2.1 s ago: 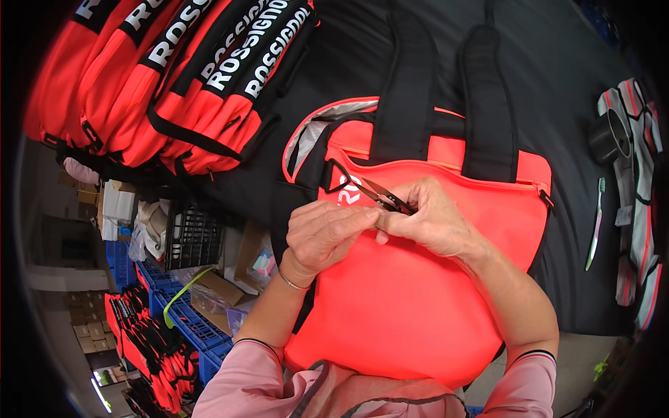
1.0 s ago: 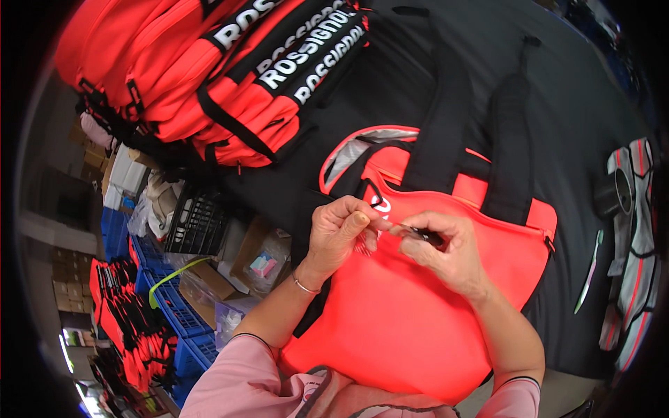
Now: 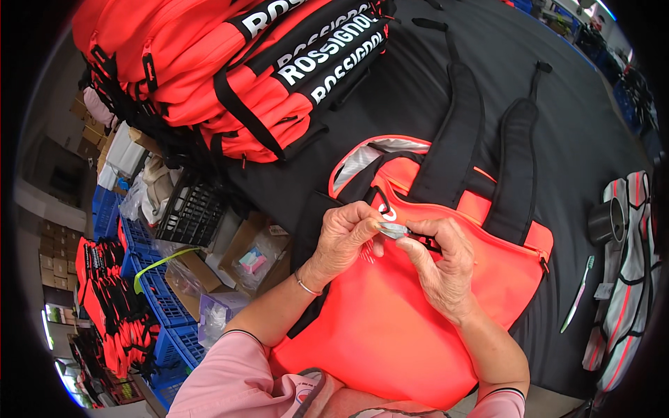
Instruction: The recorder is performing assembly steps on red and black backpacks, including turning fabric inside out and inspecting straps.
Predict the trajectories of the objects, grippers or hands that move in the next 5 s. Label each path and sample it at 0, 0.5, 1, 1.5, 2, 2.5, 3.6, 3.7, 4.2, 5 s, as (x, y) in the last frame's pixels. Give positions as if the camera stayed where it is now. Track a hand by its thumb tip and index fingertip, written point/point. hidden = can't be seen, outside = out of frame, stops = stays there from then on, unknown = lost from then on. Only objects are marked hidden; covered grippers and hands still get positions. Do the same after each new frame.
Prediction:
black thread snips: (410, 234) (410, 234) (412, 234) (412, 235) (419, 265) (395, 289) (433, 279) (439, 265) (437, 258) (422, 241)
left hand: (373, 220)/(382, 226) (374, 219)/(385, 224) (375, 219)/(388, 224) (377, 221)/(388, 226) (381, 227)/(385, 229) (395, 240)/(390, 235) (403, 256)/(394, 248) (401, 254)/(395, 248) (394, 254)/(402, 247) (394, 256)/(405, 255)
right hand: (397, 245)/(413, 227) (399, 243)/(416, 228) (401, 242)/(415, 228) (402, 242)/(416, 230) (394, 254)/(407, 222) (397, 263)/(400, 247) (411, 257)/(412, 251) (410, 258)/(409, 251) (413, 263)/(405, 256) (412, 257)/(414, 267)

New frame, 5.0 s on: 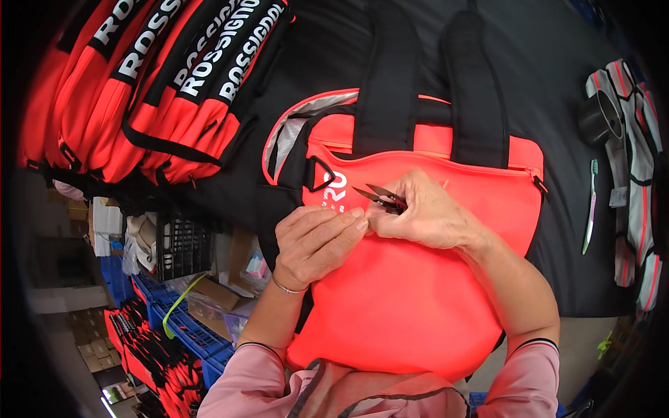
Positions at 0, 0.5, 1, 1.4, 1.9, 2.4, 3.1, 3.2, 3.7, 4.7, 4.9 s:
black thread snips: (384, 199) (384, 197) (427, 175) (420, 165) (460, 131) (556, 119) (442, 134) (437, 141) (433, 145) (403, 134) (402, 134)
left hand: (359, 224)/(364, 222) (358, 224)/(363, 220) (282, 198)/(287, 171) (351, 197)/(348, 175) (353, 192)/(348, 180) (425, 209)/(415, 152) (412, 208)/(406, 172) (413, 208)/(407, 172) unknown
right hand: (377, 220)/(384, 230) (374, 222)/(377, 232) (389, 180)/(393, 184) (418, 156)/(414, 148) (434, 134)/(431, 144) (532, 97)/(517, 104) (433, 142)/(449, 131) (434, 147)/(447, 138) (429, 148)/(446, 147) (403, 140)/(411, 128) (401, 139)/(410, 128)

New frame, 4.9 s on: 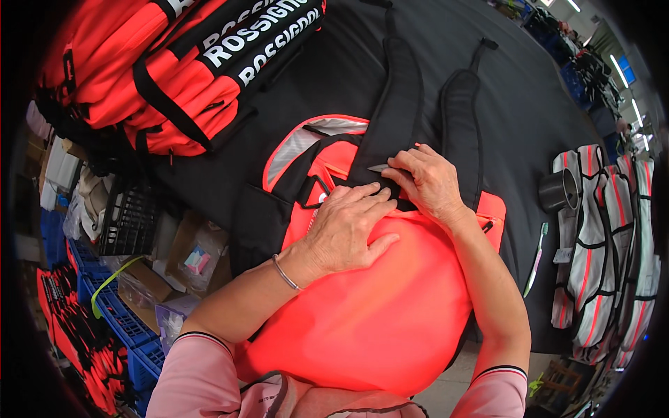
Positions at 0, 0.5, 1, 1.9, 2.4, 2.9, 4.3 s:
red and black backpack: (364, 263) (379, 270) (381, 266) (380, 315) (369, 291) (373, 288) (369, 296)
black thread snips: (391, 169) (440, 131) (494, 136) (453, 315) (425, 362) (405, 368) (427, 388)
right hand: (388, 173)/(399, 165) (433, 136)/(448, 131) (478, 137)/(478, 134) (428, 321)/(421, 315) (421, 363)/(420, 351) (398, 371)/(413, 368) (410, 384)/(407, 383)

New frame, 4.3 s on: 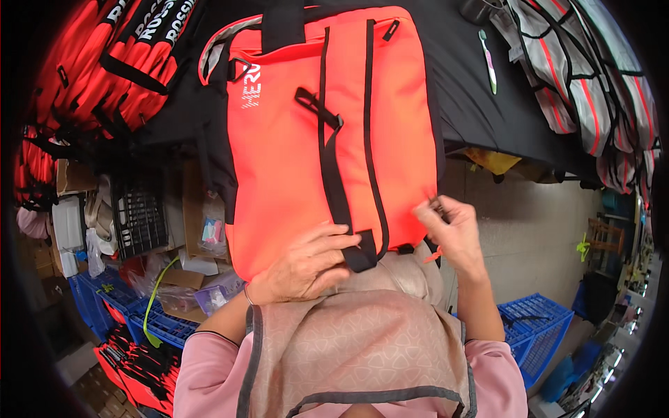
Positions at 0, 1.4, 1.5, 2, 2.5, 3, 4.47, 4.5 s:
black thread snips: (439, 210) (408, 204) (404, 217) (401, 217) (398, 218) (407, 215) (402, 216) (402, 216)
left hand: (351, 281)/(345, 260) (335, 213)/(332, 211) (336, 213)/(334, 212) (337, 215)/(341, 211) (336, 214)/(338, 209) (340, 207)/(343, 208) stops
right hand: (416, 208)/(416, 213) (394, 209)/(405, 190) (399, 223)/(409, 205) (397, 224)/(403, 207) stops

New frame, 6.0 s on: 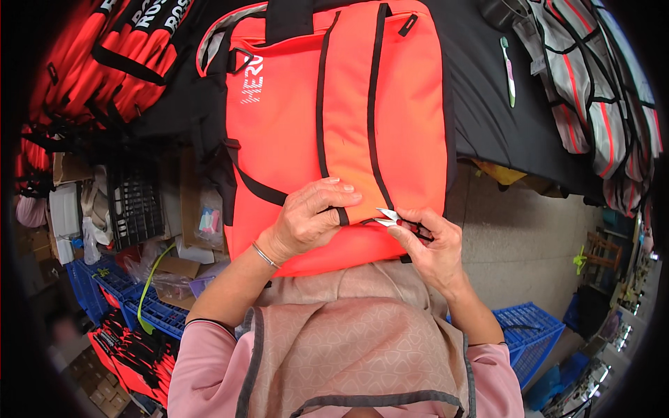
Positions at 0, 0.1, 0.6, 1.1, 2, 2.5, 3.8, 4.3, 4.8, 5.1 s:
red and black backpack: (337, 132) (337, 130) (334, 127) (340, 124) (338, 123) (343, 126) (339, 130) (334, 131) (334, 126) (340, 98)
black thread snips: (402, 222) (404, 216) (436, 164) (422, 183) (435, 176) (419, 198) (470, 162) (441, 141) (544, 137) (493, 73)
left hand: (343, 211)/(351, 208) (349, 212)/(354, 206) (382, 198)/(380, 183) (380, 197)/(376, 184) (373, 209)/(375, 193) (370, 219)/(357, 214) (380, 187)/(399, 166) (371, 185)/(386, 172) (380, 263)/(403, 240) (362, 336)/(368, 335)
right hand: (392, 230)/(400, 214) (393, 225)/(398, 210) (428, 168)/(429, 157) (410, 190)/(428, 183) (406, 180)/(410, 161) (404, 199)/(408, 193) (432, 170)/(437, 160) (419, 151)/(425, 157) (527, 120)/(520, 122) (472, 55)/(467, 70)

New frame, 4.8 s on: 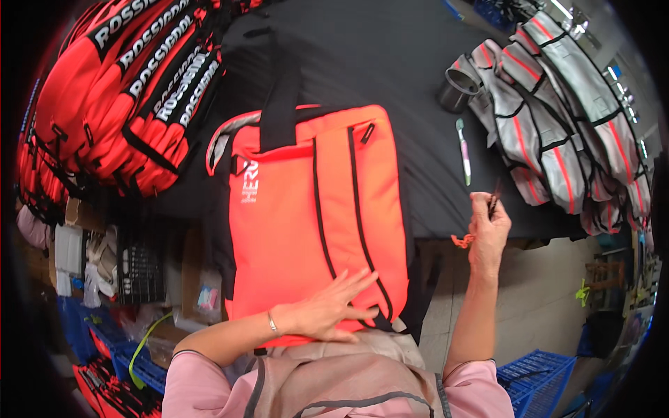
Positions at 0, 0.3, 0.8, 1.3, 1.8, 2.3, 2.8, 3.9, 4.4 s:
red and black backpack: (316, 222) (307, 215) (304, 223) (292, 214) (282, 214) (300, 209) (304, 210) (283, 204) (264, 220)
black thread snips: (493, 203) (438, 164) (353, 146) (335, 110) (313, 106) (322, 112) (323, 133) (334, 70) (346, 191)
left hand: (358, 331)/(376, 311) (326, 365)/(327, 359) (255, 246)/(260, 239) (290, 175)/(285, 160) (273, 147)/(271, 148) (295, 116)/(283, 129) (293, 118)/(284, 135) (280, 127)/(282, 153) (241, 139)/(259, 129)
right hand: (475, 194)/(471, 196) (419, 152)/(417, 165) (348, 146)/(353, 144) (327, 118)/(339, 123) (304, 113)/(314, 122) (314, 118)/(324, 114) (321, 140)/(330, 132) (314, 77)/(325, 76) (326, 186)/(329, 172)

